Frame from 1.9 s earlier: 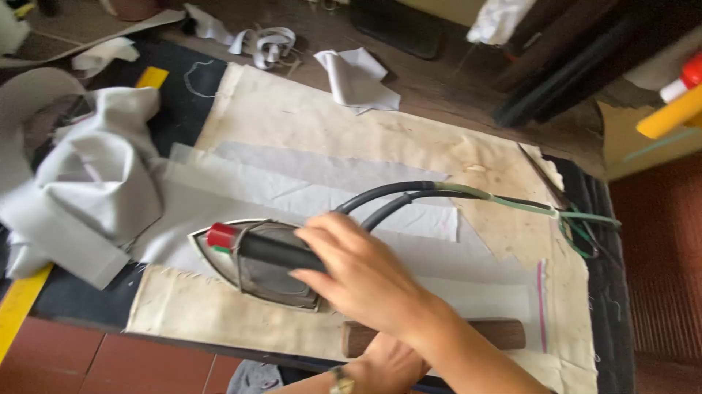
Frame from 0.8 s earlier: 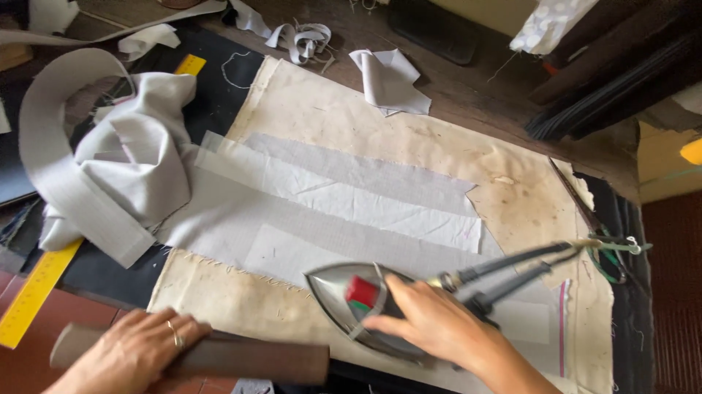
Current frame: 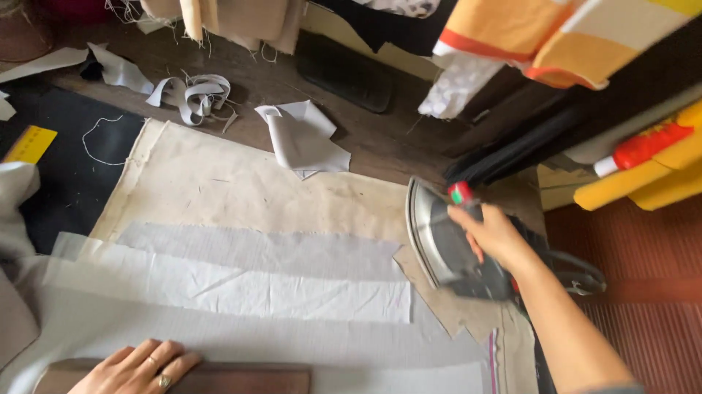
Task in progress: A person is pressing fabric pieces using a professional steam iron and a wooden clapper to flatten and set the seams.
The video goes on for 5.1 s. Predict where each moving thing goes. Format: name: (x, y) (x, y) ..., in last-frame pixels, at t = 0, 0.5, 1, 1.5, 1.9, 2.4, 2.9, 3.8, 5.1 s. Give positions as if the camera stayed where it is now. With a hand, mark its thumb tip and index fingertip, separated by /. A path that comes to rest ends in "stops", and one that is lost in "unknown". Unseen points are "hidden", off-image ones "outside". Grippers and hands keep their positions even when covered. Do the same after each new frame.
steam iron with red knob: (466, 243) (427, 181) (431, 186) stops
dark wooden clapper: (175, 381) (180, 381) outside outside stops
white interfacing strip: (236, 289) (236, 289) (236, 289) (236, 289) (241, 294) (243, 294) (266, 342) (253, 328) (261, 330)
left hand: (174, 383)/(196, 349) outside/(204, 353) outside (43, 294)/(43, 286) (65, 258)/(44, 262) (47, 260)/(35, 268) (61, 300)/(53, 313) (75, 302)/(58, 283) (72, 307)/(59, 299)
right hand: (450, 211)/(476, 243) (424, 146)/(433, 165) (443, 304)/(441, 306) (421, 307)/(415, 309) (415, 300)/(412, 302) (410, 301)/(412, 303) (433, 325)/(434, 329) (425, 332)/(431, 332) (430, 332)/(432, 329)

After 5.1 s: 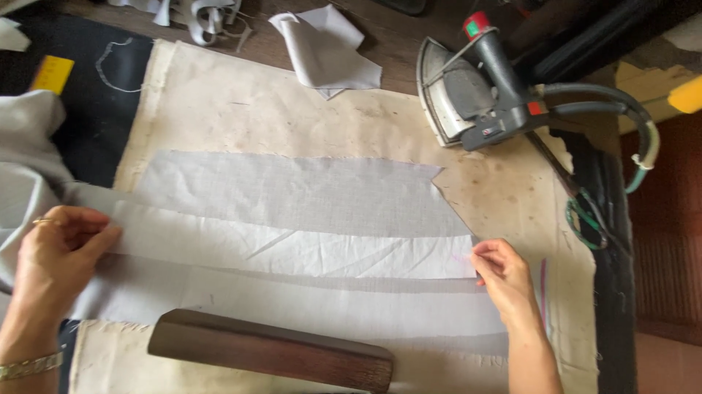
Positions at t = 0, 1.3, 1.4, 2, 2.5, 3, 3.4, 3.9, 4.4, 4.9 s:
right hand: (472, 258)/(474, 255) (469, 270)/(474, 265) (471, 270)/(475, 266) (468, 267)/(475, 265) (476, 268)/(482, 265) (474, 269)/(481, 265) (475, 271)/(481, 267) (477, 271)/(483, 266) (482, 269)/(487, 265) (479, 268)/(475, 266)

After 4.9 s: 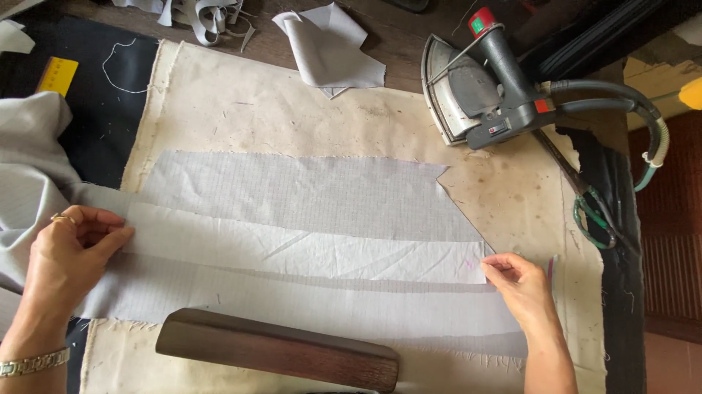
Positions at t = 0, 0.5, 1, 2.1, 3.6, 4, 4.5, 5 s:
left hand: (129, 232)/(119, 228) (122, 233)/(113, 226) (290, 284)/(311, 260) (467, 275)/(471, 277) (462, 284)/(482, 270) (459, 289)/(481, 273) (461, 306)/(478, 282) (489, 308)/(488, 286)
right hand: (486, 268)/(481, 266) (489, 264)/(483, 263) (505, 252)/(490, 245) (502, 311)/(488, 288) (498, 288)/(487, 267) (499, 282)/(488, 264) (517, 91)/(536, 69) (469, 33)/(482, 69)

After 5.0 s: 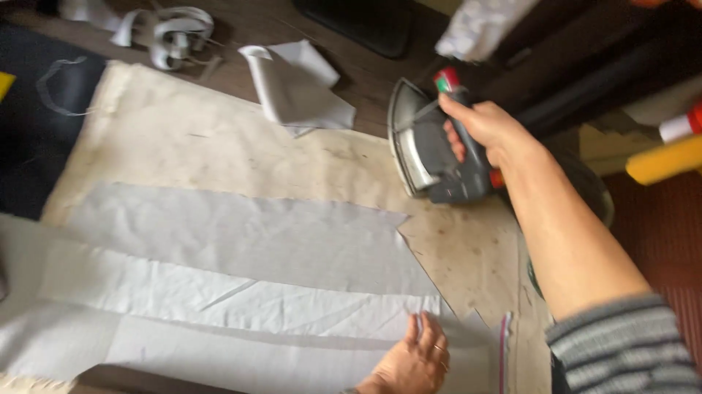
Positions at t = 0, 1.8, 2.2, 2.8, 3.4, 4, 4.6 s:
steam iron with red knob: (444, 144) (320, 301) (332, 303) (385, 315) (450, 317) (347, 329) (228, 325)
right hand: (438, 96)/(449, 131) (274, 335)/(329, 313) (291, 332)/(341, 311) (347, 341)/(405, 333) (428, 341)/(454, 295) (299, 344)/(347, 335) (159, 324)/(229, 323)

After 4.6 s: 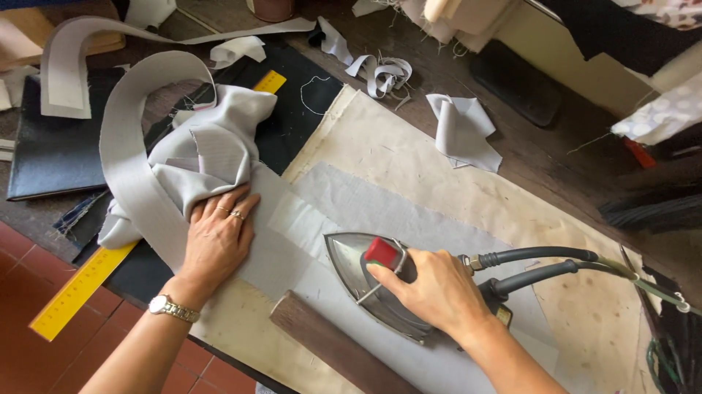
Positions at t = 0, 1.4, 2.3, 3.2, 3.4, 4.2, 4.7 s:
steam iron with red knob: (408, 289) (357, 252) (549, 353) (551, 355) (562, 358) stops
dark wooden clapper: (351, 352) (351, 352) (351, 352) (339, 350) (344, 354) (373, 329) (378, 355)
left hand: (251, 219)/(257, 195) (185, 237)/(188, 221) (250, 285)/(260, 254) (315, 358)/(346, 325) (314, 355)/(349, 326) (349, 339)/(370, 301) (350, 355)/(378, 325)
right hand: (373, 268)/(412, 287) (310, 233)/(341, 247) (533, 358)/(562, 357) (537, 353)/(571, 355) (576, 359)/(576, 335) outside outside

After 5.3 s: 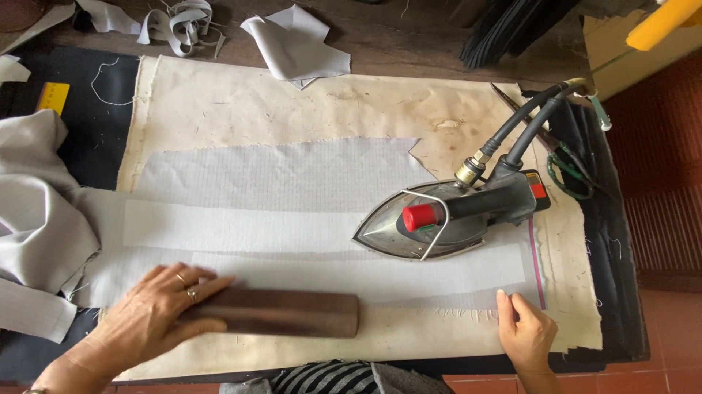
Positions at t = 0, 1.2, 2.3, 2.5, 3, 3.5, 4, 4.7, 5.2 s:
dark wooden clapper: (241, 311) (290, 279) (229, 278) (256, 285) (286, 299) (215, 279) (250, 270) (343, 275) (341, 294)
left hand: (224, 328)/(234, 277) (279, 297)/(280, 257) (226, 300)/(229, 258) (250, 307)/(257, 262) (279, 317)/(286, 275) (206, 294)/(215, 256) (252, 291)/(252, 248) (340, 297)/(342, 255) (338, 312)/(342, 273)

